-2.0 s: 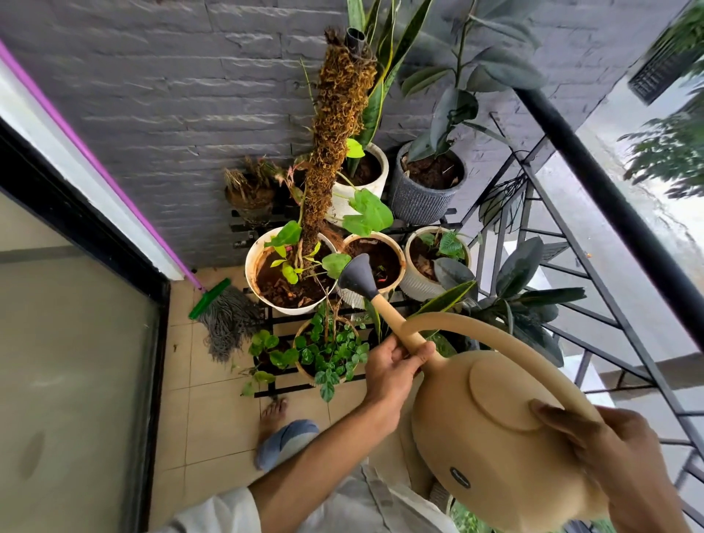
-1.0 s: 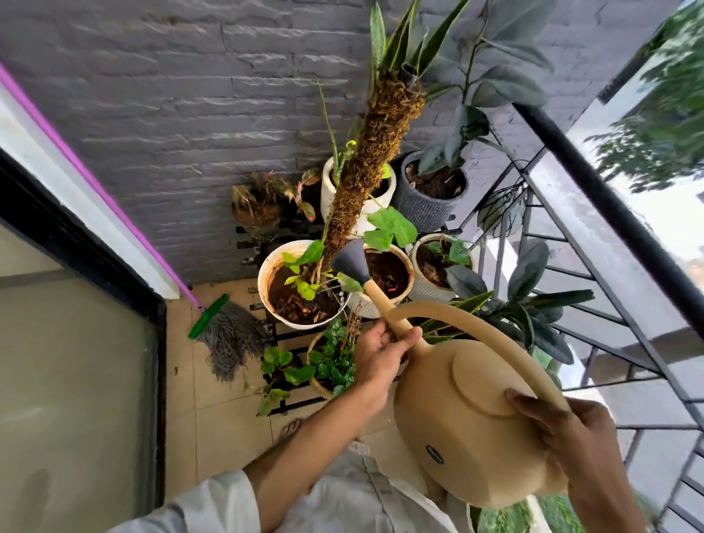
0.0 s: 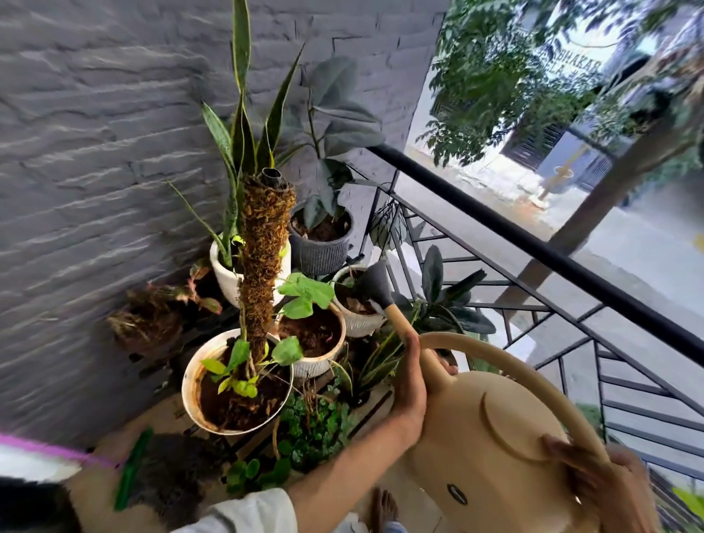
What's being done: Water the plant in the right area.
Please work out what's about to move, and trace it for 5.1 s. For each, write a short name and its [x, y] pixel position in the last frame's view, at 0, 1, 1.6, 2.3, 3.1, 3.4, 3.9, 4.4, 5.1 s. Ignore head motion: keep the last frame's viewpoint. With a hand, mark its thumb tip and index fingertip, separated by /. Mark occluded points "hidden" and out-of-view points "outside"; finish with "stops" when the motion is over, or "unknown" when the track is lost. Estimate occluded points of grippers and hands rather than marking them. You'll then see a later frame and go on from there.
beige watering can with black nozzle: [493, 451] [556, 361] [554, 359] [546, 360] [523, 346] [541, 336] [578, 333] [588, 325] [592, 331]
left hand: [415, 331]/[443, 367] [444, 318]/[469, 327] [445, 316]/[471, 327] [442, 317]/[472, 328] [441, 297]/[457, 314] [466, 276]/[475, 298] [490, 265]/[518, 289] [491, 265]/[524, 287] [496, 272]/[525, 294]
right hand: [536, 450]/[565, 464] [577, 332]/[593, 347] [571, 331]/[590, 344] [555, 339]/[589, 340] [557, 333]/[568, 345] [590, 323]/[594, 343] [606, 313]/[636, 323] [607, 300]/[644, 309] [609, 306]/[650, 316]

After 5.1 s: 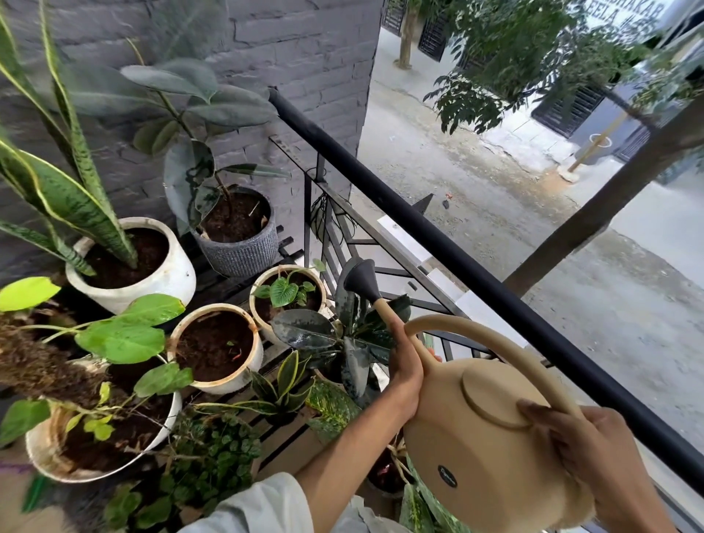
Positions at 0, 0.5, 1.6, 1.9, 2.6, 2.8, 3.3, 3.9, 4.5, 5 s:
beige watering can with black nozzle: [492, 440] [484, 432] [493, 439] [488, 434] outside outside outside outside outside outside
left hand: [396, 316]/[431, 351] [387, 313]/[421, 349] [408, 308]/[442, 350] [420, 298]/[452, 336] [488, 368]/[521, 433] [489, 441]/[522, 510] outside outside [443, 512]/outside [455, 527]/outside
right hand: [518, 410]/[571, 449] [508, 402]/[554, 435] [525, 417]/[559, 458] [541, 437]/[563, 462] outside outside outside outside outside outside

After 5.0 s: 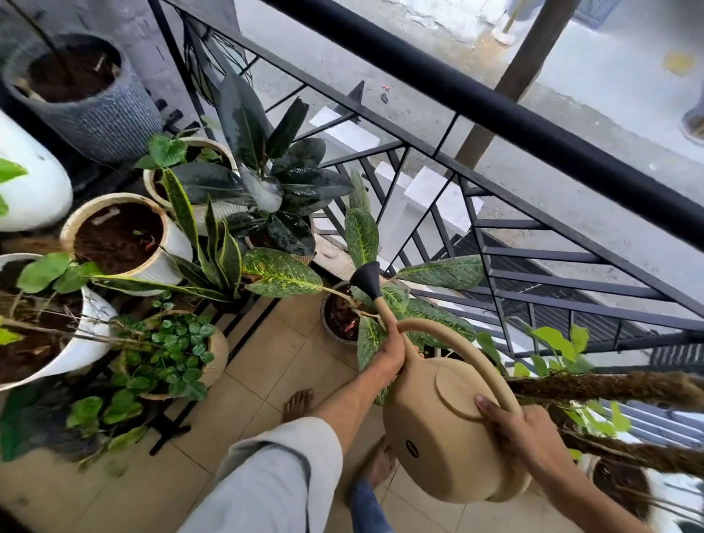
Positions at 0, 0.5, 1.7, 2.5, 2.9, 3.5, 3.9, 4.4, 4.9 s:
beige watering can with black nozzle: [449, 425] [462, 426] [436, 389] [421, 389] [414, 403] [458, 413] [545, 488] outside [523, 487]
left hand: [392, 309]/[417, 344] [411, 307]/[429, 349] [388, 286]/[405, 325] [373, 284]/[395, 328] [369, 292]/[395, 325] [410, 290]/[434, 314] [485, 350]/[494, 359] [506, 423]/[498, 431] [458, 395]/[482, 420]
right hand: [477, 402]/[512, 437] [491, 406]/[528, 438] [452, 362]/[487, 393] [444, 360]/[473, 390] [440, 382]/[470, 412] [493, 436]/[521, 470] [607, 530]/outside outside [540, 475]/[563, 502]

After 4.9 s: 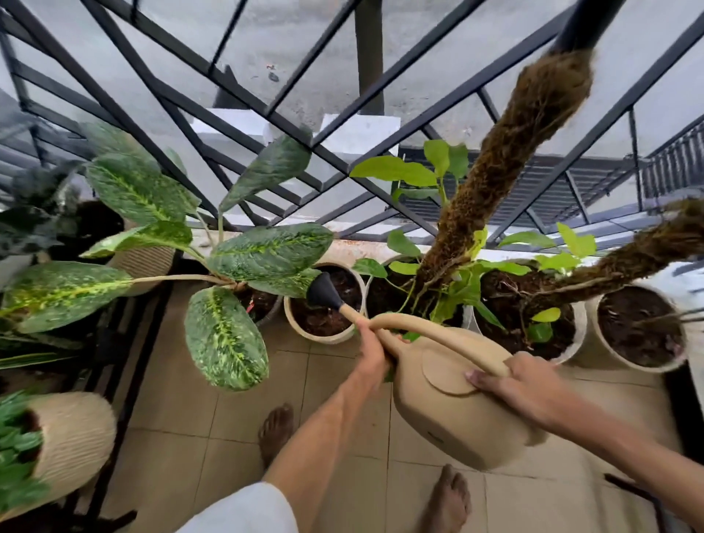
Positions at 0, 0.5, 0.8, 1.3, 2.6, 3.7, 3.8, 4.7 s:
beige watering can with black nozzle: [462, 398] [427, 390] [413, 384] [400, 390] [472, 389] [522, 453] [523, 453] [541, 490]
left hand: [357, 320]/[396, 336] [359, 313]/[384, 337] [351, 314]/[382, 340] [342, 315]/[369, 337] [388, 300]/[385, 312] [431, 311]/[462, 342] [430, 315]/[464, 347] [456, 325]/[480, 354]
right hand: [466, 372]/[506, 395] [410, 337]/[428, 346] [397, 331]/[409, 337] [405, 375]/[425, 385] [517, 428]/[536, 437] [504, 365]/[568, 428] [499, 367]/[557, 434] [566, 475]/[601, 506]

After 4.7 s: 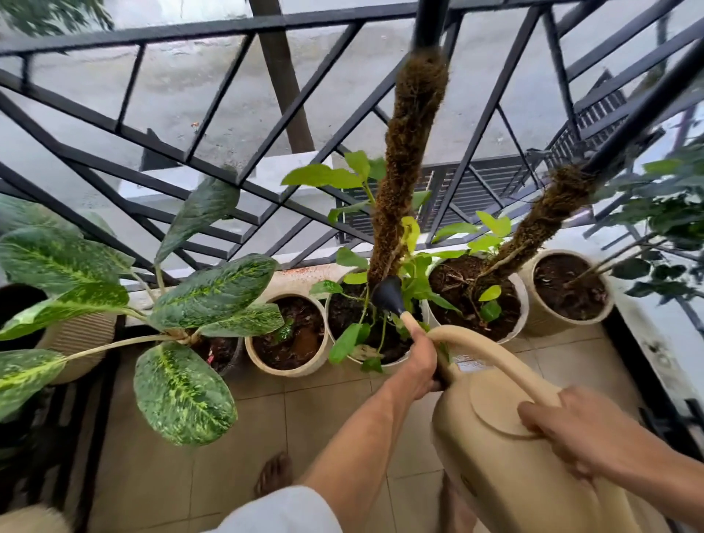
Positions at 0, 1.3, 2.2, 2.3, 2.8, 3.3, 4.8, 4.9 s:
beige watering can with black nozzle: [517, 451] [611, 398] [651, 470] [647, 488] [618, 478] [620, 460] [694, 409] [700, 407]
left hand: [412, 321]/[441, 343] [506, 288]/[504, 309] [542, 304]/[534, 337] [535, 319]/[527, 345] [531, 312]/[534, 352] [539, 300]/[536, 342] [622, 305]/[610, 327] unknown
right hand: [527, 424]/[560, 442] [646, 360]/[681, 411] [651, 338]/outside [645, 348]/[703, 425] [623, 338]/[674, 393] [631, 317]/[675, 376] outside outside

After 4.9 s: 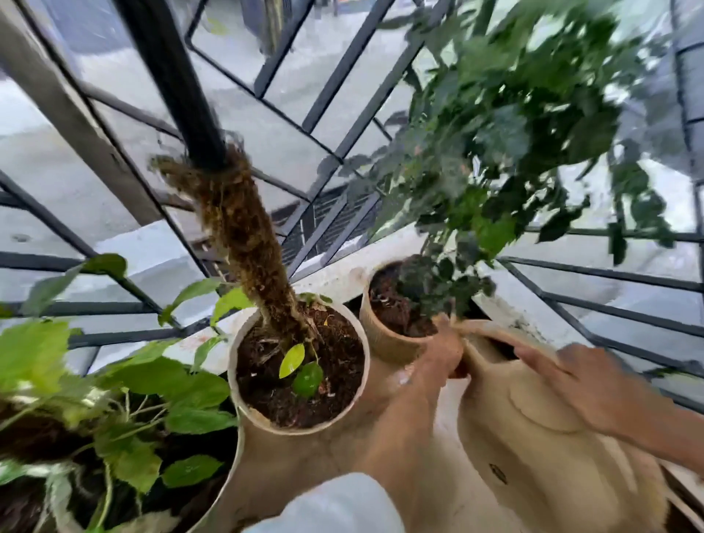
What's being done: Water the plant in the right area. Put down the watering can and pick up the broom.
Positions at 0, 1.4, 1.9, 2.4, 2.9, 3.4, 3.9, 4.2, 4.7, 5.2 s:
beige watering can with black nozzle: [550, 445] [518, 437] [496, 408] [520, 413] [653, 457] [669, 458] [693, 486] [693, 486] hidden hidden
right hand: [526, 343]/[558, 391] [503, 352]/[543, 380] [524, 405]/[537, 430] [570, 428]/[569, 435] outside outside outside unknown

